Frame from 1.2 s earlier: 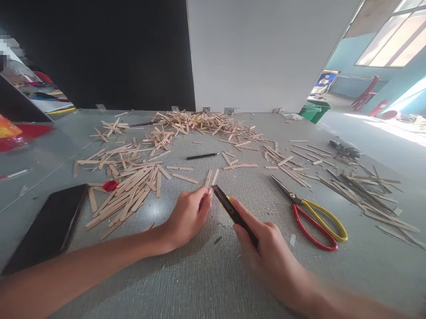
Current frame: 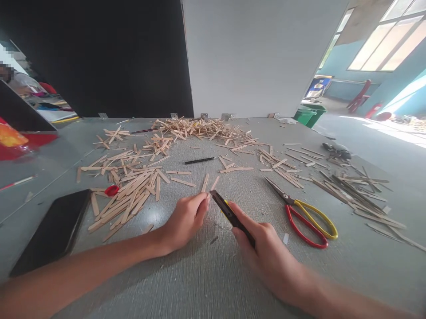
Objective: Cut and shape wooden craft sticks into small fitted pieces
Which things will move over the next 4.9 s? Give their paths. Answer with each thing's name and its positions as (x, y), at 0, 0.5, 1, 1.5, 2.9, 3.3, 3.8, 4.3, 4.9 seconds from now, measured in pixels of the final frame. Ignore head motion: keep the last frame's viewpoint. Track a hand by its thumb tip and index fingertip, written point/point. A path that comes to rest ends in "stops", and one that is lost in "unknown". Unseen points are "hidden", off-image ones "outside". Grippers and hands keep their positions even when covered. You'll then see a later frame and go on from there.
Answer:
black and yellow utility knife: (232, 218) (237, 212) (241, 214) (240, 218) (238, 214) (239, 218) (242, 212) (242, 213) (235, 220)
wooden craft stick: (214, 186) (216, 183) (218, 186) (217, 188) (215, 185) (218, 185) (225, 194) (224, 195) (216, 189)
left hand: (214, 205)/(212, 201) (213, 196)/(211, 205) (211, 200)/(206, 214) (210, 201)/(203, 216) (214, 204)/(208, 214) (212, 200)/(210, 213) (209, 198)/(214, 189) (204, 195)/(211, 186) (219, 207)/(211, 220)
right hand: (236, 227)/(227, 205) (239, 219)/(229, 204) (242, 220)/(233, 203) (234, 229)/(228, 207) (236, 225)/(230, 204) (234, 228)/(228, 205) (250, 212)/(234, 193) (249, 213)/(234, 195) (236, 224)/(226, 198)

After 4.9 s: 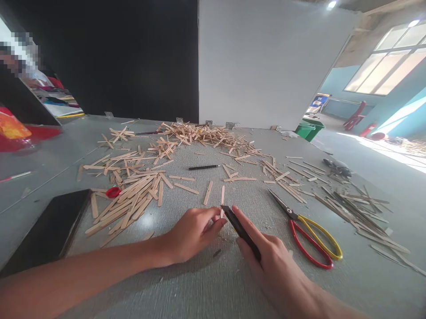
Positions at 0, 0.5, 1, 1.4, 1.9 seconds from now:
black and yellow utility knife: (241, 232) (239, 239) (238, 237) (239, 228) (259, 220)
left hand: (225, 218)/(216, 230) (219, 216)/(216, 230) (219, 217)/(216, 229) (221, 212)/(215, 229) (218, 208)/(211, 225)
right hand: (243, 237)/(231, 208) (237, 244)/(229, 212) (237, 241)/(227, 213) (236, 235)/(226, 208) (257, 225)/(248, 200)

